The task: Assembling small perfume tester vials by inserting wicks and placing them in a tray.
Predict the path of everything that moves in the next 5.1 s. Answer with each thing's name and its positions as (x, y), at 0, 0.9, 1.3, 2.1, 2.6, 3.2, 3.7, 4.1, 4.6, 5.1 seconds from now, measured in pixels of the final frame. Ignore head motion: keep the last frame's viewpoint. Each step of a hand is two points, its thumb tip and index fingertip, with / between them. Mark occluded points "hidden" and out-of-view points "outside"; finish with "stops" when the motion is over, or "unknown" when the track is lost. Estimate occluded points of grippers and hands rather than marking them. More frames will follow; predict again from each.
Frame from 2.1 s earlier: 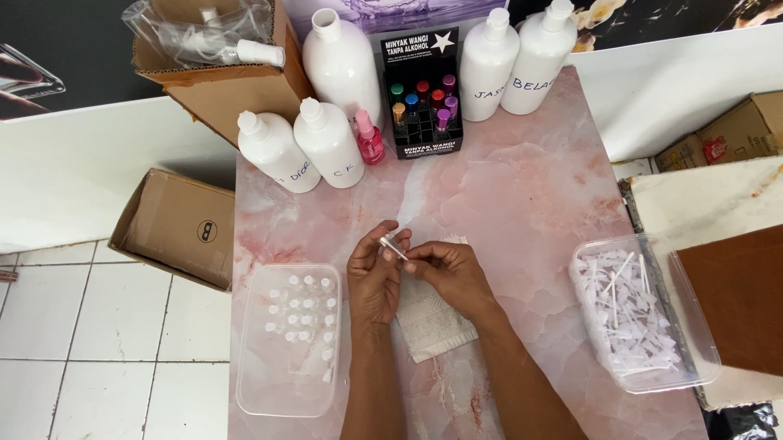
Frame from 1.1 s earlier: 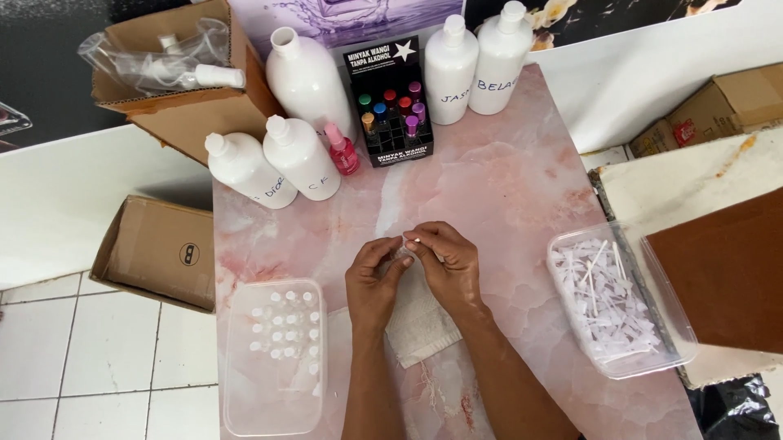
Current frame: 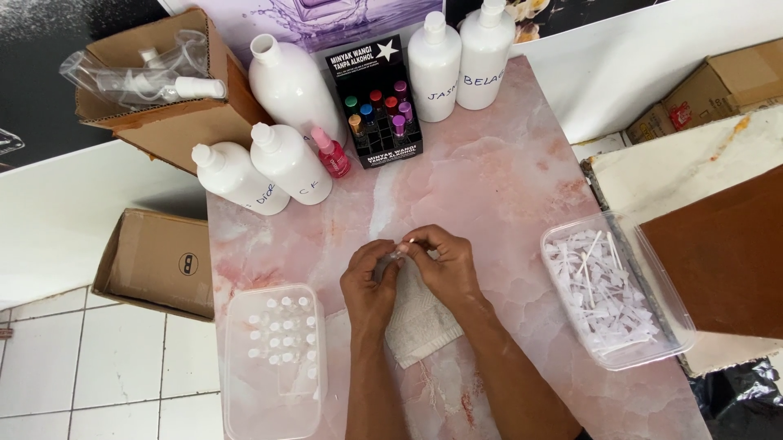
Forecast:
small clear glass vial: (396, 253) (396, 247) (391, 249) (415, 271) (422, 281) hidden hidden hidden hidden hidden
white cotton swab: (407, 243) (426, 231) (435, 236) (460, 252) stops
left hand: (398, 259)/(396, 247) (405, 258)/(395, 243) (401, 259)/(389, 239) (422, 280)/(417, 261) (417, 287)/(409, 249) (408, 316)/(408, 306) (419, 333)/(426, 332) (611, 334)/(619, 329) (597, 305)/(597, 288) (581, 328)/(604, 324)
right hand: (399, 245)/(400, 242) (435, 219)/(439, 219) (436, 220)/(437, 209) (450, 255)/(454, 242) (429, 291)/(427, 282) (425, 293)/(428, 288) (463, 350)/(456, 347) (625, 320)/(618, 311) (623, 312)/(611, 306) (614, 343)/(618, 332)

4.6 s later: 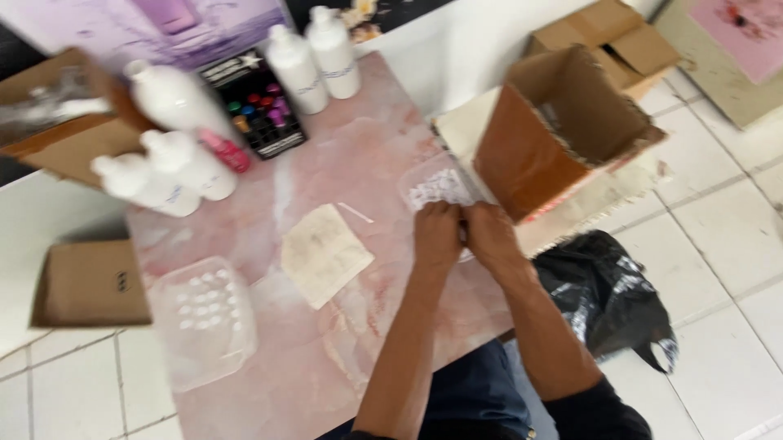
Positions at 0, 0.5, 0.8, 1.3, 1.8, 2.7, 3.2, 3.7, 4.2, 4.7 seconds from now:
white vial cap with wick: hidden (436, 223) (362, 244) (276, 219) (284, 212) (295, 202) (297, 207) (295, 216) (294, 224) (295, 224)
left hand: (462, 228)/(458, 215) (428, 237)/(441, 228) (361, 244)/(365, 239) (276, 224)/(273, 221) (290, 214)/(286, 214) (290, 209)/(295, 202) (304, 229)/(294, 215) (317, 231)/(303, 223) stops
right hand: (467, 223)/(463, 223) (437, 233)/(432, 223) (358, 244)/(365, 235) (317, 211)/(306, 207) (313, 200)/(305, 194) (307, 198)/(302, 193) (297, 208)/(295, 203) (293, 216)/(290, 215) (293, 223)/(290, 221) (295, 224)/(293, 224)

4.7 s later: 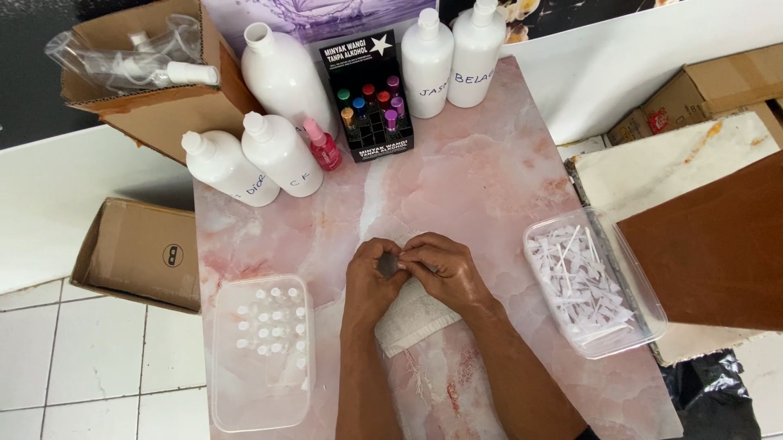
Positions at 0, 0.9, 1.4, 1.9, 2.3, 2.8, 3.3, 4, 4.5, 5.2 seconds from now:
small clear glass vial: (400, 266) (397, 263) (399, 262) (376, 276) (353, 290) (315, 313) hidden hidden hidden hidden
white vial cap with wick: (400, 262) (398, 258) (399, 255) (368, 278) (338, 299) (291, 332) hidden hidden hidden hidden
left hand: (407, 267)/(401, 255) (408, 268)/(398, 254) (407, 267)/(401, 258) (405, 268)/(398, 255) (399, 268)/(400, 253) (283, 336)/(293, 314) (201, 396)/(224, 368) (191, 386)/(241, 380) (189, 402)/(203, 382) (500, 374)/(501, 325)
right hand: (399, 261)/(398, 262) (400, 260)/(398, 262) (398, 257)/(395, 262) (397, 266)/(395, 262) (395, 257)/(396, 264) (296, 333)/(297, 338) (260, 373)/(242, 371) (284, 360)/(285, 359) (267, 375)/(270, 371) (527, 360)/(518, 354)

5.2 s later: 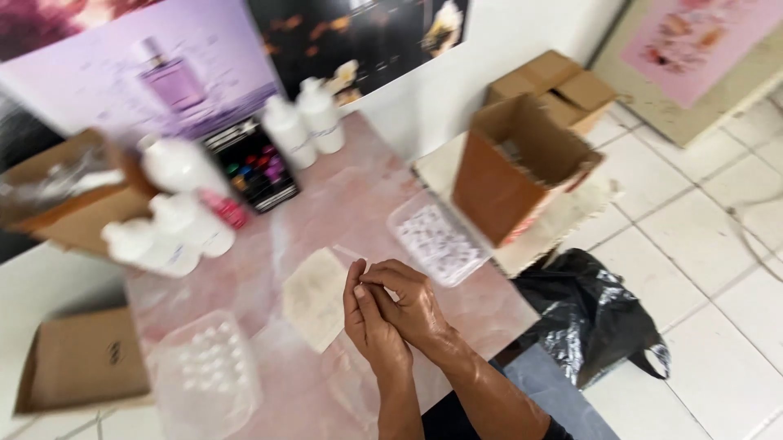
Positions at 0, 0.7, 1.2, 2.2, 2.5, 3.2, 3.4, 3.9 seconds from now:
small clear glass vial: hidden hidden hidden (530, 107) (477, 145) (311, 278) (307, 270) (307, 268)
left hand: (359, 288)/(360, 264) (508, 123)/(511, 126) (519, 109)/(510, 126) (518, 76)/(527, 74) (462, 157)/(464, 139) (325, 279)/(309, 270) (316, 273)/(305, 261) (312, 269)/(299, 257)
right hand: (369, 272)/(361, 269) (529, 160)/(522, 167) (508, 176)/(511, 182) (530, 116)/(539, 93) (472, 149)/(469, 131) (316, 272)/(310, 276) (319, 258)/(310, 263) (319, 260)/(313, 254)

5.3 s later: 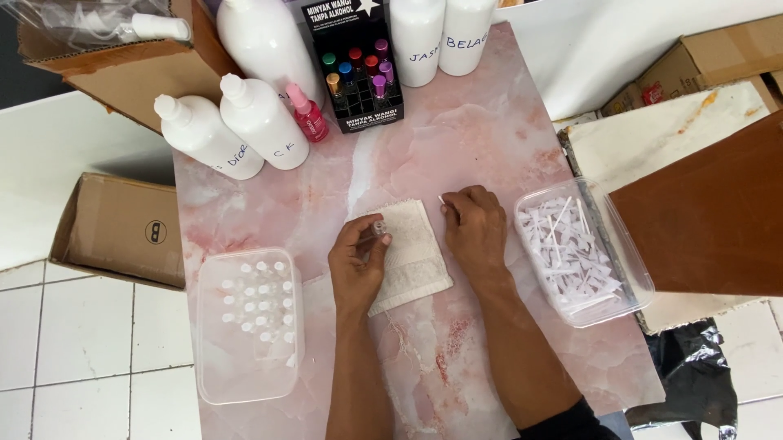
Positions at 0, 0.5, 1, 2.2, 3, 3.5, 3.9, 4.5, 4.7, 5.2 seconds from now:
small clear glass vial: (378, 229) (395, 236) (394, 234) (392, 233) (380, 223) (377, 225) (349, 232) (362, 239) (360, 243) (348, 240)
left hand: (387, 235)/(381, 218) (406, 244)/(400, 226) (404, 242)/(393, 225) (405, 242)/(397, 229) (392, 229)/(382, 215) (384, 228)/(376, 209) (346, 236)/(353, 213) (370, 227)/(370, 217) (380, 225)/(373, 210) (361, 226)/(352, 206)
right hand: (448, 204)/(447, 200) (410, 231)/(409, 211) (420, 225)/(420, 225) (403, 236)/(400, 224) (398, 243)/(393, 220) (401, 229)/(395, 228) (443, 198)/(444, 175) (409, 224)/(404, 218) (402, 220)/(391, 219) (392, 228)/(399, 229)

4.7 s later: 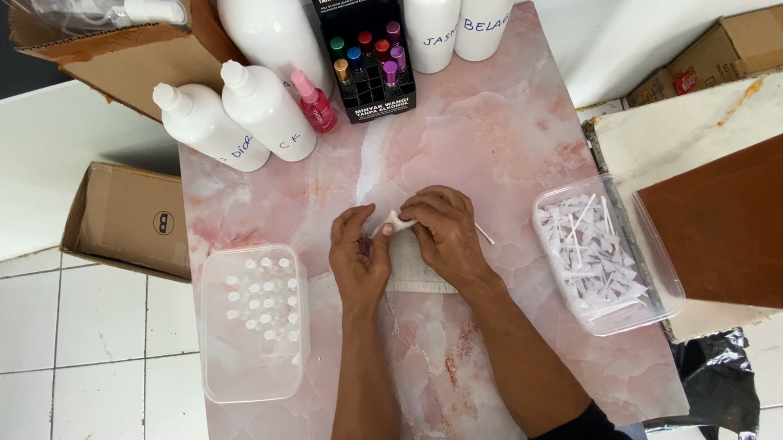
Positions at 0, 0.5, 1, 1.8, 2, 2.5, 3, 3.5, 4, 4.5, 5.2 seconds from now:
beige cloth: (409, 255) (407, 256) (414, 255) (418, 262) (414, 249) (415, 249) (418, 247) (422, 245) (416, 250) (417, 241) (410, 256)
small clear glass vial: (365, 244) (352, 241) (382, 221) (390, 224) (369, 229) (385, 227) (396, 227) (398, 229) (396, 229) (384, 216) (385, 222)
left hand: (386, 225)/(379, 210) (366, 226)/(356, 206) (404, 236)/(380, 201) (401, 233)/(386, 216) (390, 228)/(375, 217) (397, 232)/(379, 208) (401, 236)/(394, 210) (404, 234)/(401, 216) (408, 236)/(401, 221) (396, 224)/(387, 203) (400, 220)/(387, 210)
right hand: (410, 219)/(398, 219) (398, 229)/(406, 229) (412, 210)/(413, 211) (427, 230)/(405, 219) (440, 217)/(418, 207) (412, 231)/(418, 220) (427, 219)/(431, 239) (429, 191)/(415, 228) (406, 226)/(403, 218) (436, 207)/(419, 196) (402, 230)/(403, 234)

